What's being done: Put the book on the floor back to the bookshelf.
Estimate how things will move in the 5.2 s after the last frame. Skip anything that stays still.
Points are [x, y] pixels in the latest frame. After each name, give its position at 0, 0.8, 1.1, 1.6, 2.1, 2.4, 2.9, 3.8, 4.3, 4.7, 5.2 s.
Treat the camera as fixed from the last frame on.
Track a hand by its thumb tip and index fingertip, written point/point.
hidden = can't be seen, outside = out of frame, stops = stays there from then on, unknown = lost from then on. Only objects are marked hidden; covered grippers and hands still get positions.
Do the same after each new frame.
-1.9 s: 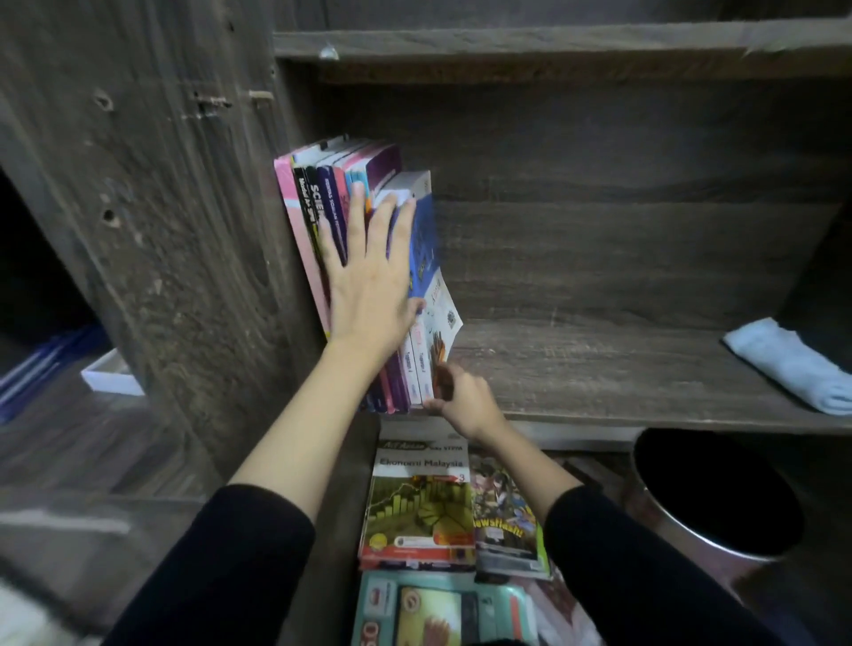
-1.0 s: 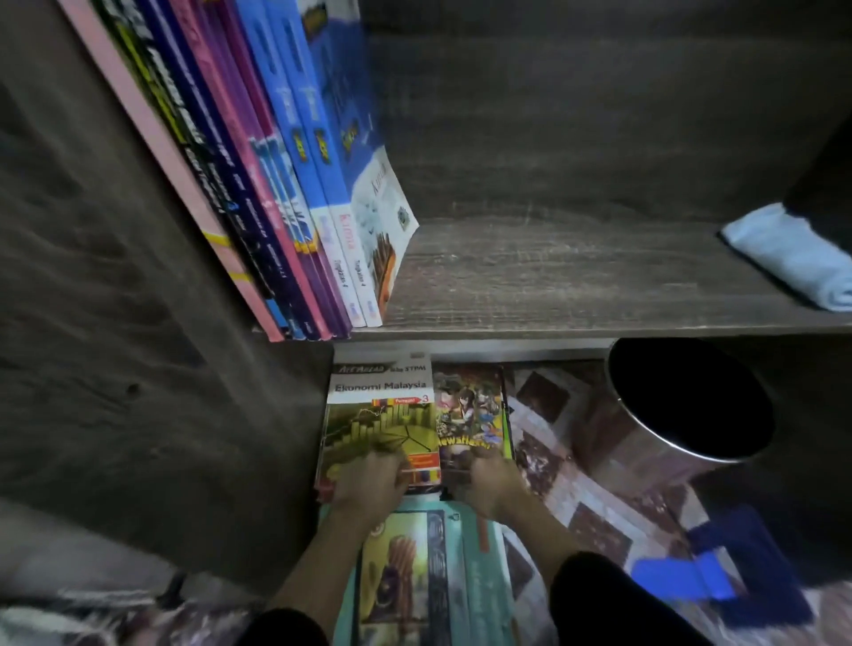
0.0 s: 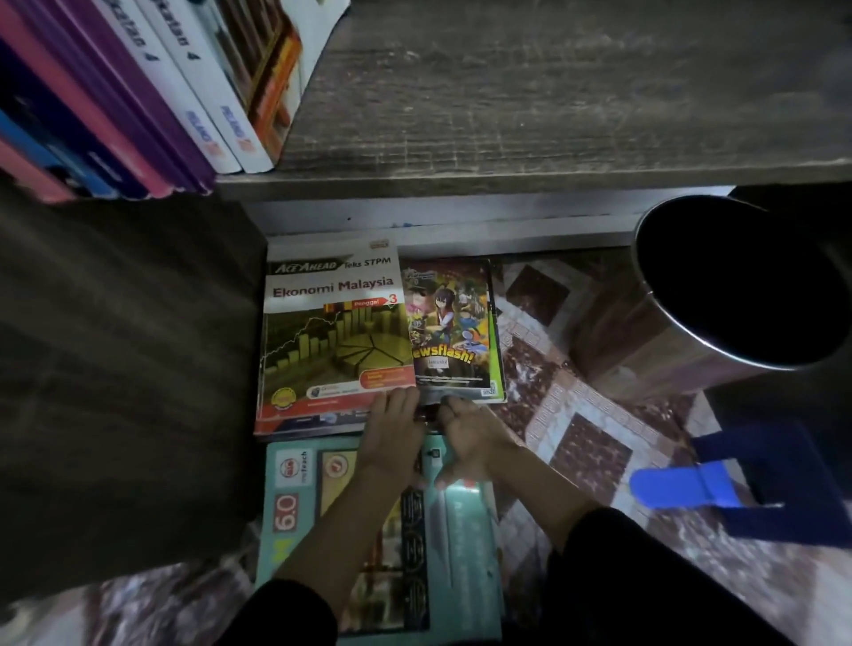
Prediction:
teal OMG 6.0 workbook: [389, 546] [375, 576] [357, 598] hidden hidden hidden outside outside hidden hidden outside
light green M 7.0 workbook: hidden hidden hidden hidden hidden hidden [679, 307] outside outside outside hidden
white and teal PBD Plus book: hidden hidden hidden hidden hidden hidden [613, 313] [596, 260] outside outside [798, 88]
left hand: [430, 473]/[412, 416] [403, 533]/[377, 485] [408, 512]/[367, 449] [612, 362]/[509, 218] unknown
right hand: [432, 482]/[440, 417] [422, 517]/[419, 477] [427, 492]/[410, 444] [777, 370]/[737, 250] unknown

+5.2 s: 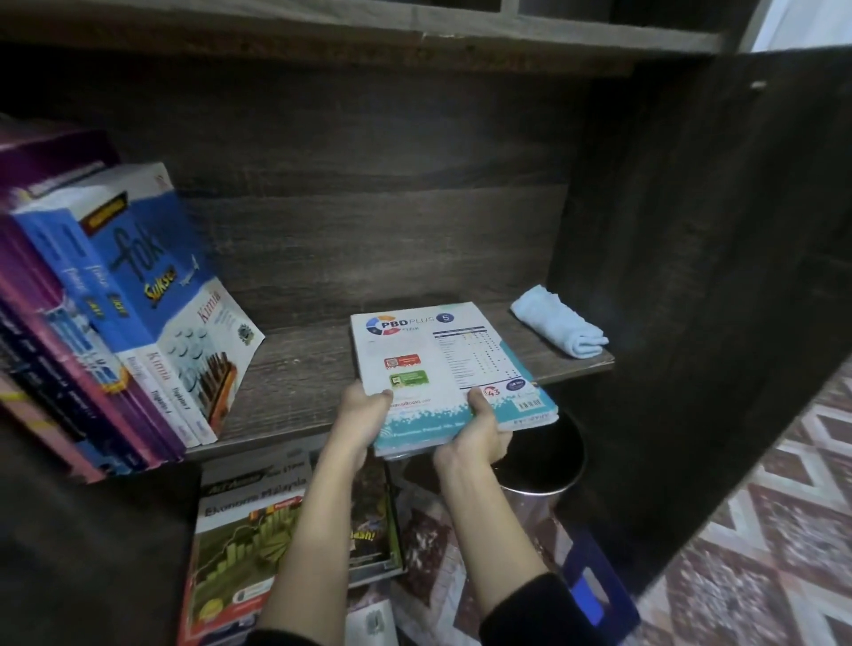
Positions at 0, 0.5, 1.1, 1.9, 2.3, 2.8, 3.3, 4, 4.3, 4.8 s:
teal OMG 6.0 workbook: [532, 386] [516, 365] stops
white and teal PBD Plus book: [446, 373] [437, 373] [426, 382] [269, 261] [111, 302] [103, 305] [101, 310] [109, 312] [111, 311] [183, 286]
left hand: [390, 393]/[395, 385] [391, 398]/[386, 393] [356, 401]/[359, 403] [222, 202]/[198, 182] [134, 242]/[102, 150] [133, 275]/[96, 220] [144, 295]/[86, 185] [131, 290]/[83, 192] [115, 310]/[80, 179] [223, 294]/[237, 253]
right hand: [460, 390]/[483, 396] [465, 383]/[569, 374] [462, 392]/[485, 388] [310, 346]/[336, 278] [207, 423]/[194, 350] [178, 458]/[190, 366] [192, 460]/[213, 367] [184, 448]/[223, 370] [201, 451]/[231, 384] [360, 367]/[345, 348]

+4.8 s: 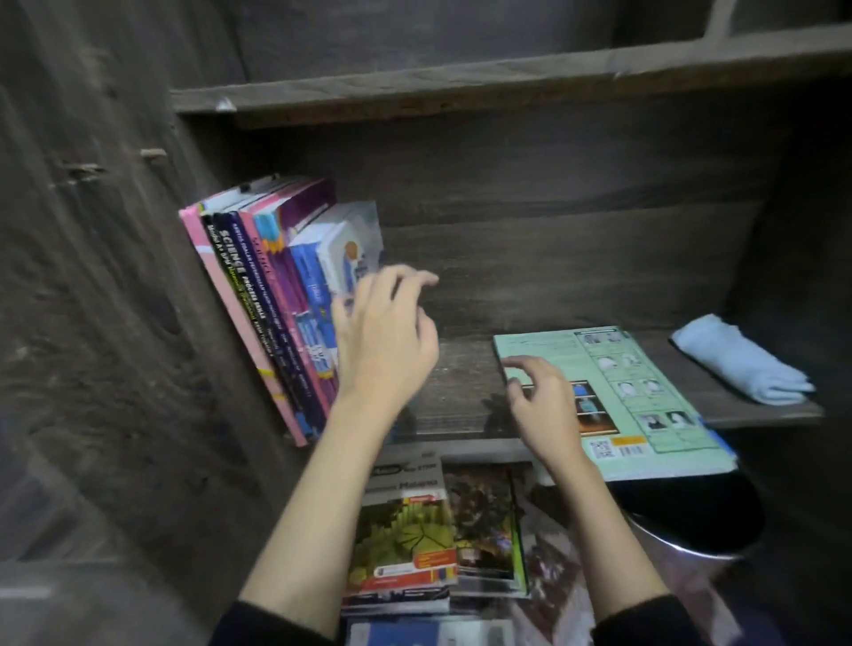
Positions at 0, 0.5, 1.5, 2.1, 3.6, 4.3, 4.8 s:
light green M 7.0 workbook: [610, 400] [587, 401] [562, 403] [497, 290] [378, 319] [379, 317] [389, 318]
left hand: [420, 309]/[432, 276] [545, 413]/[516, 447] [482, 407]/[480, 427] [452, 278]/[428, 266] [378, 327]/[343, 238] [374, 317]/[343, 229] [390, 305]/[360, 201]
right hand: [514, 383]/[500, 363] [628, 407]/[683, 407] [604, 413]/[624, 398] [514, 340]/[530, 317] [378, 457]/[400, 374] [384, 437]/[406, 385] [421, 411]/[417, 381]

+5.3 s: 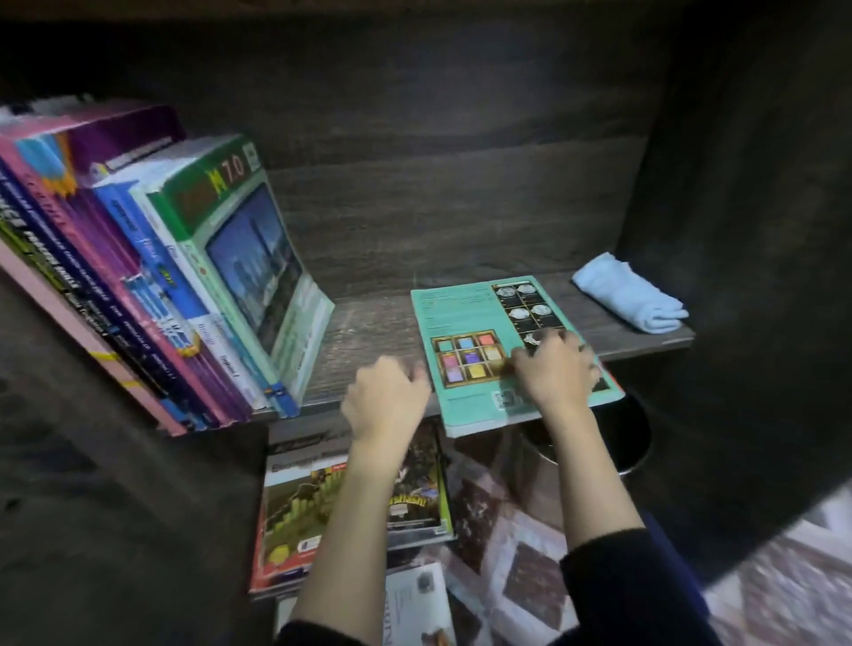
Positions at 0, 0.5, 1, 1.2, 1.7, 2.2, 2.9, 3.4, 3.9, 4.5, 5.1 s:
teal OMG 6.0 workbook: [506, 349] [496, 351] [485, 353] [487, 327] [380, 254] [257, 239] [262, 278] [279, 277] [278, 276] [245, 273] [245, 273]
blue and white Biologi book: [180, 293] [180, 293] [180, 293] [180, 293] [180, 293] [180, 293] [180, 293] [180, 293] [180, 293] [180, 293] [51, 321]
left hand: [416, 357]/[405, 374] [446, 386]/[451, 399] [422, 380]/[424, 380] [417, 382]/[419, 383] [386, 177]/[360, 184] [246, 178]/[164, 74] [240, 258]/[155, 171] [252, 264]/[166, 169] [200, 285]/[153, 155] [149, 265]/[108, 173] [109, 246]/[79, 206]
right hand: [520, 347]/[541, 334] [548, 365]/[592, 354] [534, 372]/[538, 346] [533, 348]/[540, 313] [411, 303]/[437, 244] [275, 347]/[276, 276] [257, 422]/[277, 326] [285, 420]/[297, 344] [278, 413]/[298, 336] [224, 355]/[258, 247] [231, 352]/[256, 249]

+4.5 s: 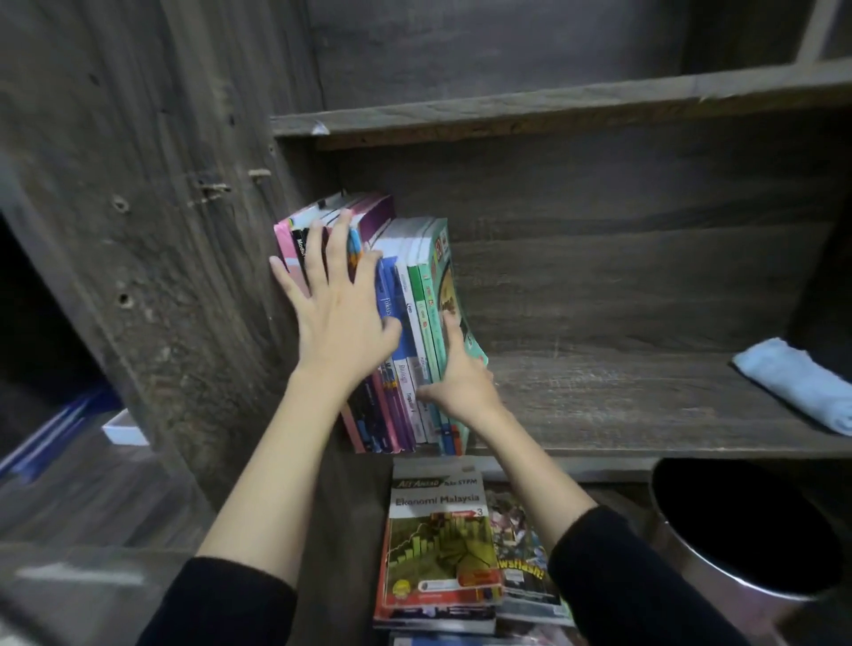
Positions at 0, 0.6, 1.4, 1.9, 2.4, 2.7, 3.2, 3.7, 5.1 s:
blue and white Biologi book: [397, 353] [390, 353] [387, 347] [385, 344] [380, 346] [382, 350] [479, 292] [451, 313] [453, 310]
left hand: [387, 316]/[375, 250] [380, 303]/[371, 275] [404, 368]/[362, 340] [396, 324]/[352, 264] [389, 343]/[361, 260] [385, 311]/[351, 204] [495, 236]/[461, 77] [467, 308]/[434, 233] [377, 300]/[396, 261]
right hand: [415, 391]/[450, 306] [419, 390]/[447, 308] [433, 429]/[467, 365] [375, 452]/[414, 382] [394, 469]/[414, 382] [395, 493]/[420, 375] [475, 444]/[515, 319] [456, 414]/[466, 341] [410, 337]/[451, 268]

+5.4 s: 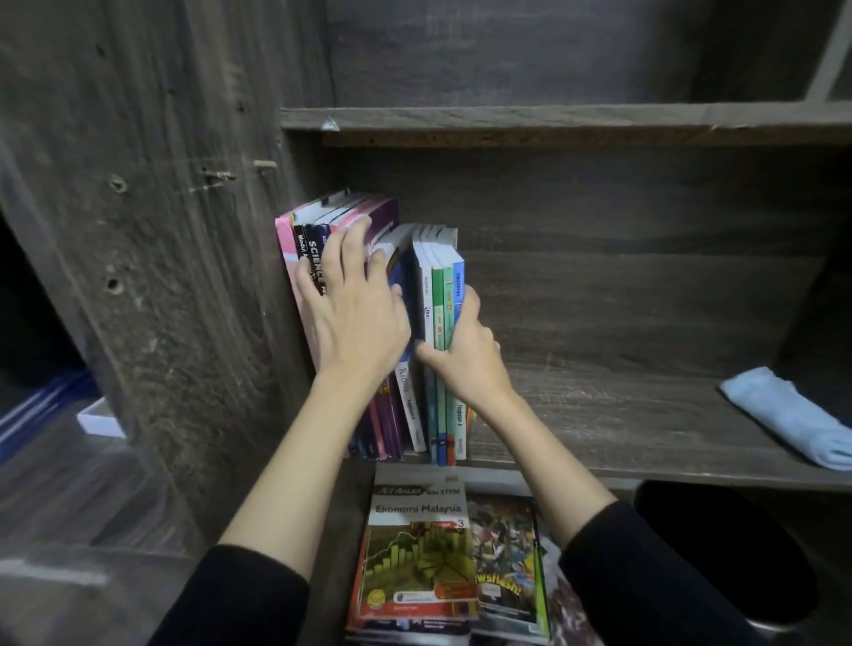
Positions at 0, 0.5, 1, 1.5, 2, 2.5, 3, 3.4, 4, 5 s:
teal OMG 6.0 workbook: [450, 326] [453, 329] [462, 338] [435, 349] [458, 343] [426, 353] [411, 380] stops
light green M 7.0 workbook: [439, 326] [442, 329] [449, 337] [425, 347] [451, 340] [419, 349] [414, 356] stops
white and teal PBD Plus book: [427, 326] [435, 329] [436, 324] [412, 343] [421, 338] [404, 349] [392, 361] stops
blue and white Biologi book: [461, 313] [464, 309] [470, 317] [452, 335] [470, 328] [440, 344] [434, 364] stops
blue and white Kimia book: [403, 346] [426, 342] [407, 356] [385, 362] [368, 374] [377, 375] [370, 377] [358, 411] hidden [485, 342]
left hand: [390, 292]/[373, 258] [414, 300]/[401, 256] [393, 294]/[378, 250] [400, 335]/[357, 294] [402, 348]/[358, 318] [401, 354]/[357, 312] [402, 365]/[375, 339] [395, 372]/[366, 310] [381, 327]/[347, 222] [476, 338]/[445, 279]
right hand: [419, 341]/[458, 280] [420, 335]/[463, 287] [425, 343]/[460, 290] [407, 424]/[459, 358] [416, 416]/[440, 372] [406, 451]/[442, 358] [373, 475]/[410, 401] [373, 499]/[403, 411] [345, 538]/[384, 403] [464, 449]/[481, 371]

